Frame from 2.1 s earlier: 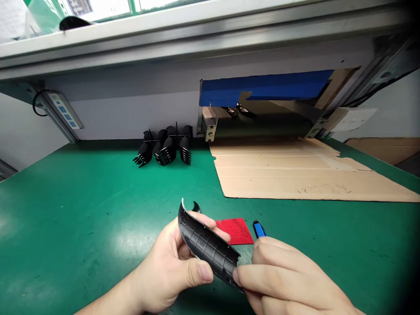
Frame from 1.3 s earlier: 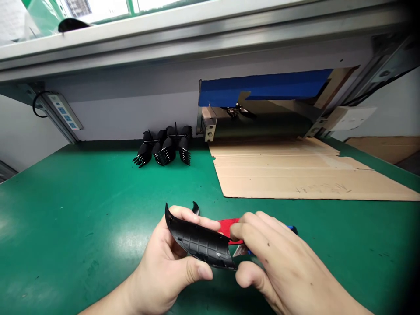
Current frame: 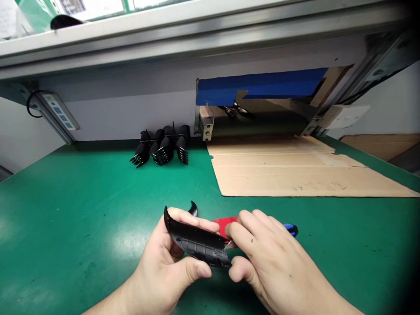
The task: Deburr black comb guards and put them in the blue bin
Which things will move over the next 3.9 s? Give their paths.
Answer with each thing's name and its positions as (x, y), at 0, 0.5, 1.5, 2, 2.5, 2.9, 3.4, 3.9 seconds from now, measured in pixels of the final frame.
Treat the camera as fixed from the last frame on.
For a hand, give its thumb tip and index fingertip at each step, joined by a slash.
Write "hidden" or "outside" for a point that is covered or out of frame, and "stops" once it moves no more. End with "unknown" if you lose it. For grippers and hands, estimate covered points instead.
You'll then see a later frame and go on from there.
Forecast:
blue utility knife: (268, 235) (253, 251) hidden hidden (277, 217) (270, 224) (274, 227) (247, 226)
pair of black comb guards: (197, 240) (199, 242) hidden hidden (194, 214) (194, 219) (196, 224) (206, 231)
right hand: (226, 267)/(236, 250) (250, 265)/(252, 259) unknown

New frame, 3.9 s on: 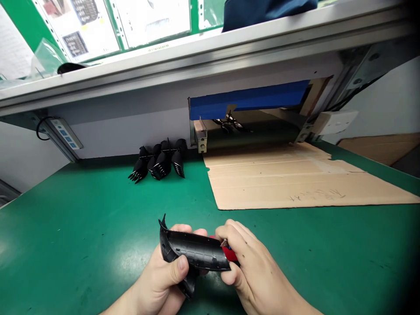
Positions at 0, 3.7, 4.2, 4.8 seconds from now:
blue utility knife: (230, 246) (281, 150) (312, 179) (287, 199)
pair of black comb guards: hidden (217, 120) (252, 158) (159, 251)
pair of black comb guards: hidden (234, 118) (279, 153) (153, 179)
black plastic sprue: hidden hidden (258, 145) (150, 209)
right hand: (233, 273)/(220, 255) (253, 146)/(257, 144) (296, 172)/(293, 177) (237, 236)/(225, 218)

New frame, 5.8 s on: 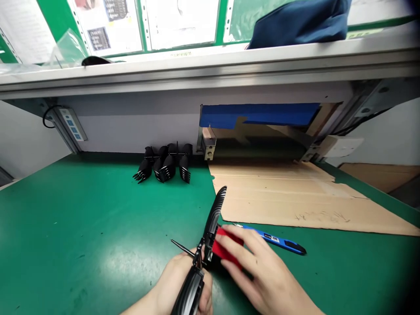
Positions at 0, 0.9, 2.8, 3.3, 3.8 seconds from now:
red square pad: (226, 248) (233, 269) stops
pair of black comb guards: (189, 293) (193, 314) hidden hidden (220, 259)
pair of black comb guards: (214, 220) (222, 228) hidden (205, 211) (175, 203)
black plastic sprue: (195, 255) (196, 259) hidden (216, 230) (210, 205)
left hand: (202, 245)/(202, 303) (210, 255)/(220, 283) unknown
right hand: (232, 264)/(214, 246) (234, 258)/(229, 262) unknown

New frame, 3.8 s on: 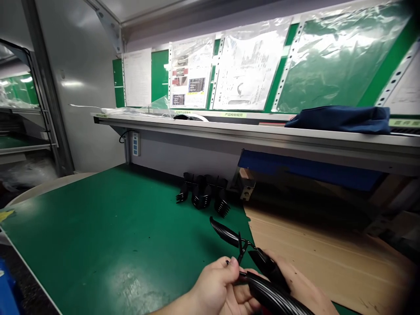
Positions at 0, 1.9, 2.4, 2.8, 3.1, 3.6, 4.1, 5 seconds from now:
blue utility knife: (324, 302) (324, 302) (324, 302) (324, 302) (324, 302) (316, 279) (317, 306) outside
pair of black comb guards: (276, 296) hidden hidden (254, 269) (233, 268) outside outside outside
pair of black comb guards: (226, 233) hidden hidden hidden (253, 282) stops
black plastic sprue: (241, 250) hidden (119, 184) (105, 177) stops

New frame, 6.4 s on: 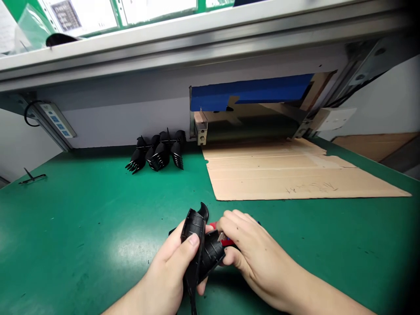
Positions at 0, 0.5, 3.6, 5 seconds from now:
blue utility knife: (240, 231) (254, 223) (387, 296) (251, 233)
pair of black comb guards: (192, 220) (192, 220) (220, 245) (177, 213)
left hand: (200, 228)/(209, 231) (200, 230)/(208, 226) (250, 278)/(216, 223) (186, 217)/(184, 206)
right hand: (229, 255)/(223, 247) (222, 253)/(230, 237) outside/(281, 245) (239, 232)/(229, 231)

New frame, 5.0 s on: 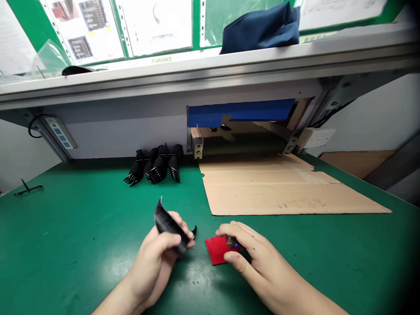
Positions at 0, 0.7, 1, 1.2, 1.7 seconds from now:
blue utility knife: (240, 249) (242, 251) (256, 246) (259, 251) (244, 254)
pair of black comb guards: (173, 229) (187, 239) (192, 247) (193, 248) (197, 253)
left hand: (181, 234)/(179, 222) (187, 238)/(190, 220) (191, 247)/(191, 226) (191, 254)/(190, 230) (191, 252)/(192, 229)
right hand: (229, 248)/(222, 247) (225, 269)/(219, 246) (228, 271)/(225, 253) (225, 258)/(232, 265) (247, 277)/(226, 261)

